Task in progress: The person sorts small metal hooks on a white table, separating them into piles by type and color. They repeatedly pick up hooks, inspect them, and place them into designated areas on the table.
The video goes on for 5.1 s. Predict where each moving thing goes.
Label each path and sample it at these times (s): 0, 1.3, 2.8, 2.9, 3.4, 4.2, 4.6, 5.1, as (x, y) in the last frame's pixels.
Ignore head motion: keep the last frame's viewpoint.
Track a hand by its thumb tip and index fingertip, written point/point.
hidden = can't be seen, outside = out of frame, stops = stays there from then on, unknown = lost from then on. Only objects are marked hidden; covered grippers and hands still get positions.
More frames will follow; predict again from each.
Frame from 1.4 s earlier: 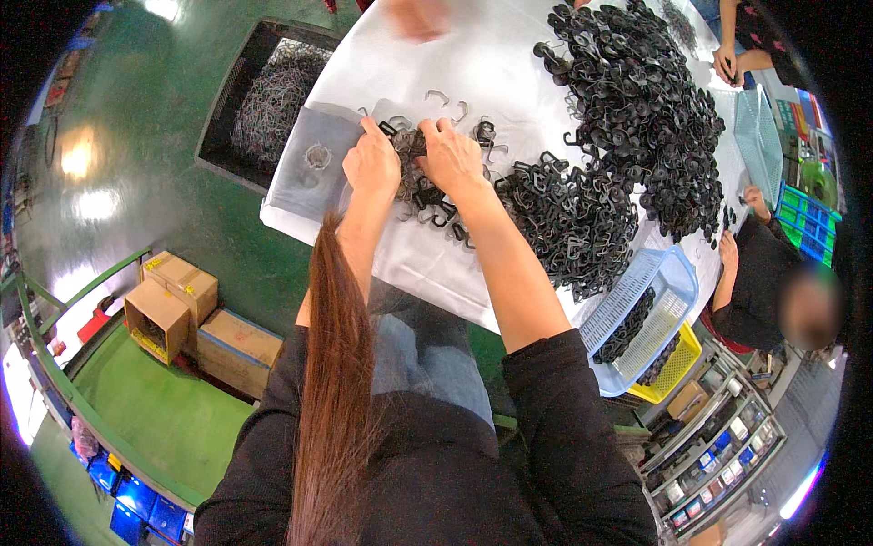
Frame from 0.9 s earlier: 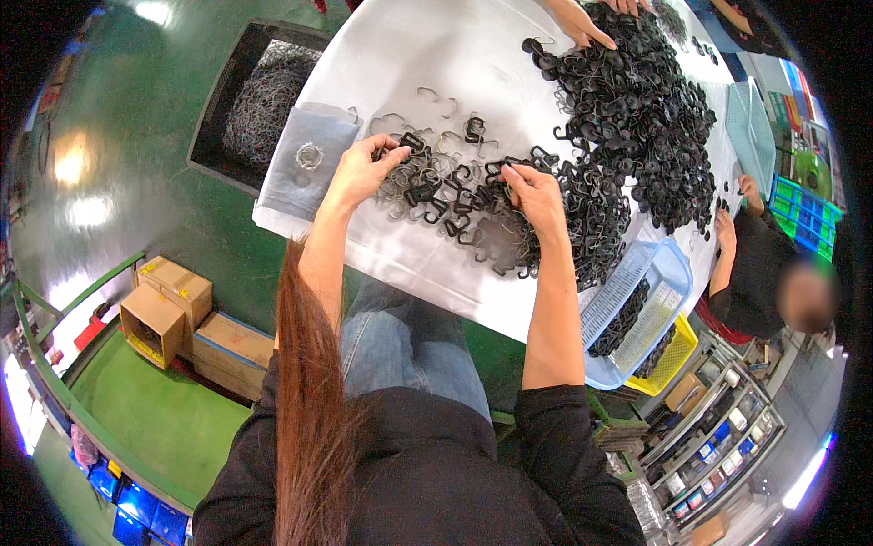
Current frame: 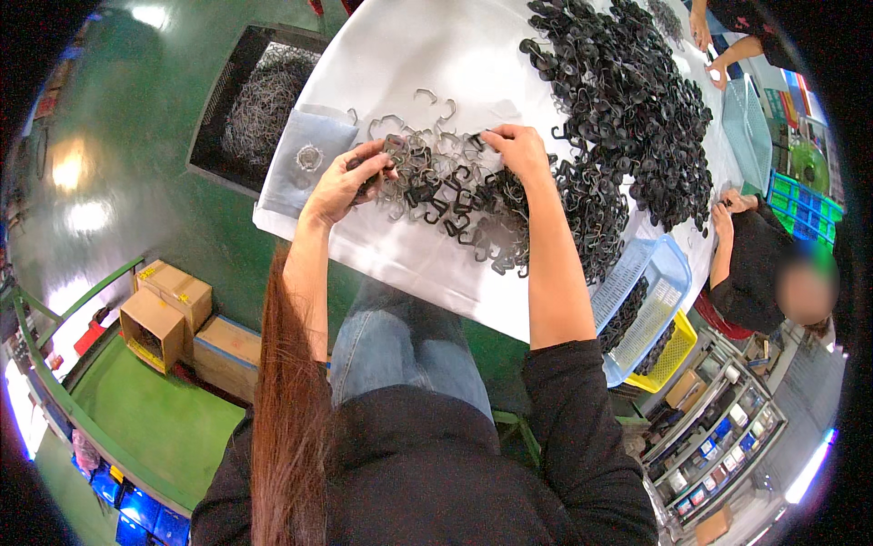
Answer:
handful of black plastic hooks: (368, 177) (381, 222) (358, 212) (357, 218) (521, 277) hidden hidden hidden
handful of black plastic hooks: (483, 142) (424, 195) (429, 190) (431, 197) (581, 294) hidden hidden hidden
left hand: (385, 156)/(398, 146) (391, 193)/(395, 182) (374, 173)/(369, 175) (372, 175)/(367, 177) (540, 260)/(535, 258) (428, 194)/(414, 172) (418, 200)/(420, 184) (412, 177)/(417, 162)
right hand: (481, 136)/(489, 137) (422, 207)/(431, 192) (429, 201)/(436, 191) (431, 201)/(439, 191) (587, 280)/(583, 280) (515, 213)/(521, 199) (430, 160)/(435, 147) (479, 163)/(479, 156)

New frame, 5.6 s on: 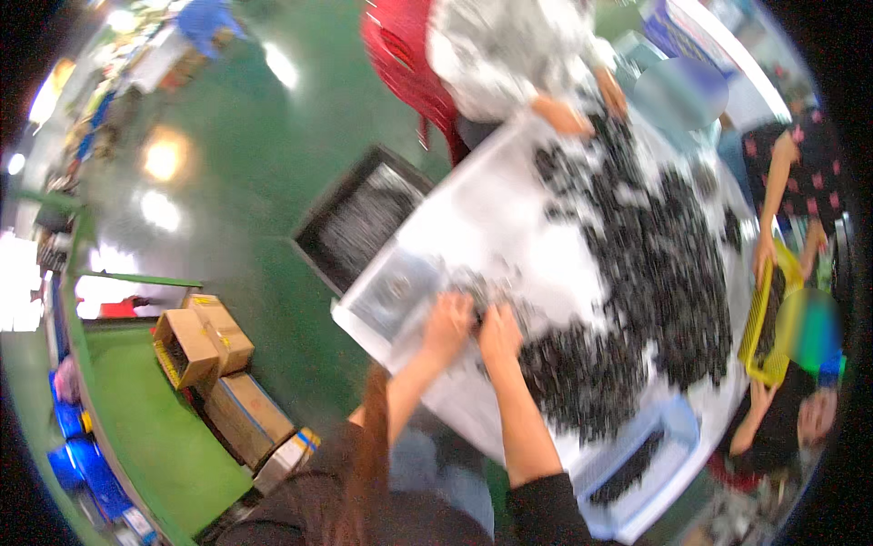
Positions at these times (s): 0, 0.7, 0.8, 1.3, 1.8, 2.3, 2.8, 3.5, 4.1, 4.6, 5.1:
handful of black plastic hooks: hidden hidden hidden hidden hidden (493, 300) (470, 315) (488, 344) (477, 311) (443, 328) (463, 335)
handful of black plastic hooks: hidden hidden hidden (555, 335) (545, 344) (568, 358) (551, 358) (527, 357) (524, 346) (504, 348) (499, 349)
left hand: (469, 317)/(469, 296) (476, 297)/(455, 256) (473, 304)/(464, 272) (499, 343)/(492, 336) (496, 322)/(491, 328) (503, 303)/(491, 290) (492, 297)/(494, 303) (493, 353)/(488, 338) (478, 317)/(475, 309) (465, 324)/(462, 327) (466, 345)/(459, 324)
right hand: (489, 317)/(489, 314) (490, 327)/(499, 295) (512, 320)/(514, 291) (563, 330)/(563, 324) (534, 344)/(544, 340) (561, 346)/(561, 348) (530, 335)/(536, 332) (519, 337)/(517, 334) (500, 345)/(513, 339) (488, 356)/(508, 342) (492, 354)/(506, 345)

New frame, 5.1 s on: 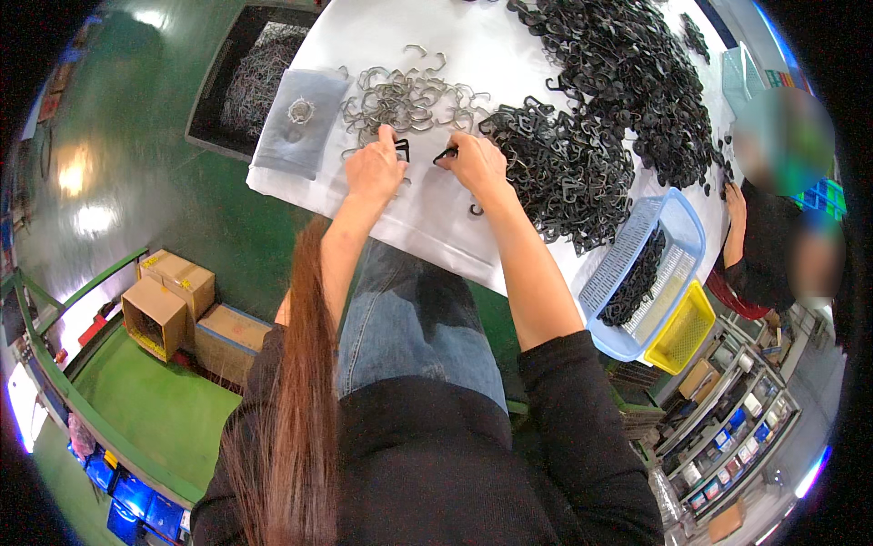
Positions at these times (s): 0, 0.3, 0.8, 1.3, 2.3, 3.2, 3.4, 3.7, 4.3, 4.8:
handful of black plastic hooks: (398, 149) (427, 155) (645, 290) hidden hidden hidden hidden hidden hidden hidden
handful of black plastic hooks: (447, 154) (557, 226) (644, 295) hidden hidden hidden hidden hidden hidden hidden
handful of black plastic hooks: hidden hidden hidden hidden (438, 75) (503, 102) (507, 112) (455, 80) stops
handful of black plastic hooks: hidden hidden hidden hidden (544, 138) (541, 112) (562, 122) (551, 131) (508, 123) (547, 115)
left hand: (406, 159)/(390, 138) (442, 164)/(429, 155) (654, 304)/(654, 281) (528, 150)/(533, 119) (445, 78)/(430, 72) (511, 106)/(497, 92) (510, 111)/(497, 99) (456, 64)/(464, 66) (456, 75)/(437, 72) (468, 78)/(447, 65)
right hand: (440, 163)/(455, 149) (560, 197)/(552, 205) (644, 291)/(639, 294) (560, 151)/(564, 124) (536, 146)/(537, 135) (534, 122)/(548, 108) (550, 127)/(553, 125) (537, 111)/(535, 107) (490, 127)/(498, 127) (531, 116)/(543, 106)

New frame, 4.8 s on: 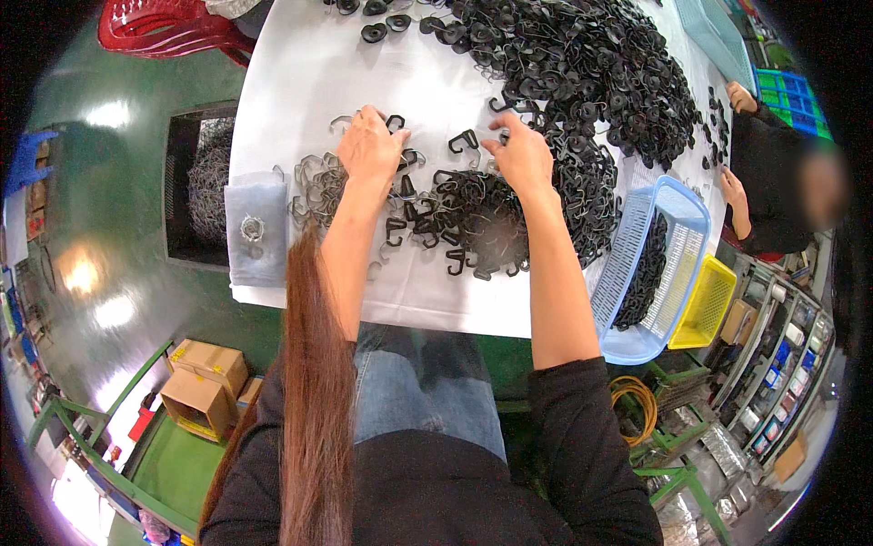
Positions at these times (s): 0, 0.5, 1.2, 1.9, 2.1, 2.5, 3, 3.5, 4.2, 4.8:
handful of black plastic hooks: (391, 130) (350, 172) (393, 197) (417, 190) hidden hidden hidden hidden hidden hidden
handful of black plastic hooks: (502, 139) (505, 176) (417, 166) (608, 275) (636, 317) (645, 292) hidden hidden hidden hidden
handful of black plastic hooks: hidden hidden hidden hidden hidden hidden hidden (482, 155) (515, 170) (488, 183)
left hand: (406, 128)/(380, 121) (354, 143)/(365, 136) (406, 197)/(388, 186) (439, 188)/(430, 179) (601, 262)/(590, 250) (575, 229)/(563, 199) (411, 196)/(408, 172) (367, 166)/(364, 156) (396, 105)/(387, 103) (415, 91)/(389, 84)
right hand: (486, 146)/(496, 128) (486, 148)/(483, 156) (429, 166)/(431, 165) (606, 246)/(596, 239) (642, 292)/(638, 286) (649, 284)/(673, 273) (447, 179)/(436, 153) (478, 137)/(473, 134) (517, 150)/(511, 147) (472, 185)/(484, 183)

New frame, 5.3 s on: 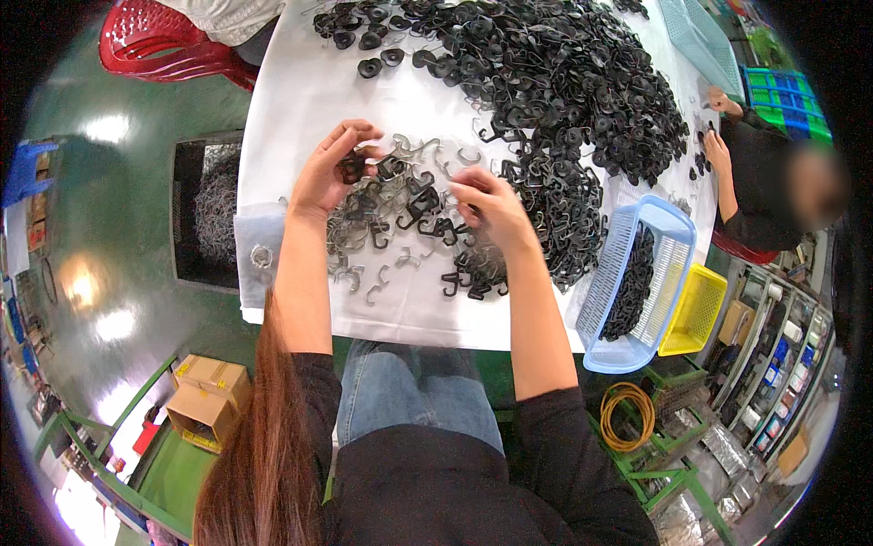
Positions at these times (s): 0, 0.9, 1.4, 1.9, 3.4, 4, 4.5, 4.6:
handful of black plastic hooks: (352, 165) (350, 191) (331, 198) (355, 185) (338, 210) (324, 247) (387, 228) (384, 231)
handful of black plastic hooks: (475, 209) (462, 188) (480, 218) (439, 184) (413, 222) (430, 223) (523, 259) (552, 273)
left hand: (351, 133)/(366, 131) (360, 192)/(351, 191) (327, 160)/(340, 165) (379, 176)/(372, 177) (356, 198)/(358, 201) (311, 219)/(334, 219) (398, 227)/(379, 219) (410, 227)/(395, 227)
right hand: (452, 190)/(453, 185) (442, 196)/(444, 187) (466, 202)/(459, 199) (435, 198)/(442, 178) (419, 226)/(419, 216) (425, 232)/(425, 224) (515, 242)/(517, 241) (545, 252)/(542, 251)

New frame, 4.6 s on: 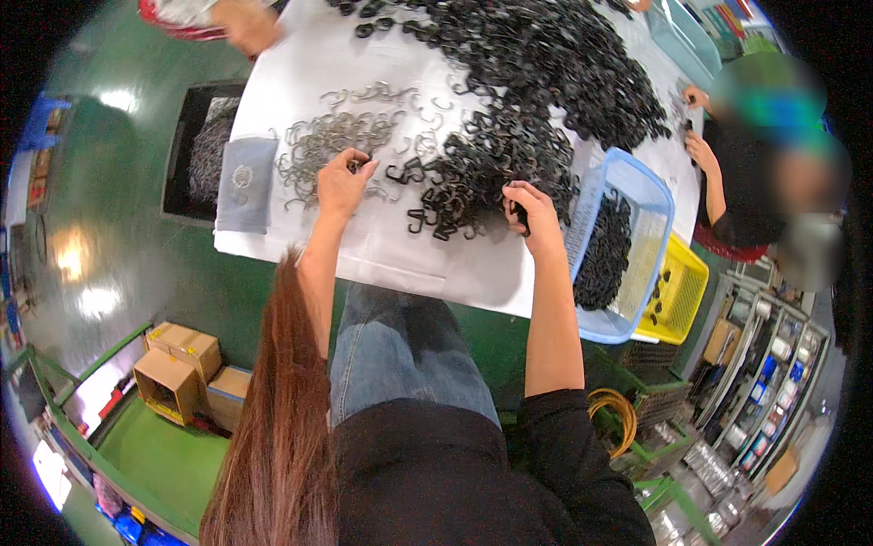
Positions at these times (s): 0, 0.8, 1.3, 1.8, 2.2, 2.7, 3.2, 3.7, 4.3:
handful of black plastic hooks: hidden hidden hidden hidden (340, 196) (348, 199) (322, 179) (330, 204) (352, 168)
handful of black plastic hooks: hidden hidden (408, 168) (410, 164) (364, 172) (399, 158) (505, 239) (427, 175) (457, 171)
left hand: (382, 162)/(369, 164) (474, 190)/(465, 169) (400, 173)/(388, 163) (334, 171)/(328, 180) (355, 200)/(332, 189) (358, 200)/(335, 191) (327, 180)/(327, 169) (324, 177)/(333, 181) (365, 163)/(355, 162)
right hand: (510, 189)/(508, 191) (552, 217)/(556, 201) (415, 170)/(423, 156) (406, 172)/(417, 161) (364, 180)/(379, 167) (402, 164)/(413, 165) (489, 227)/(499, 230) (423, 177)/(430, 178) (461, 161)/(447, 150)

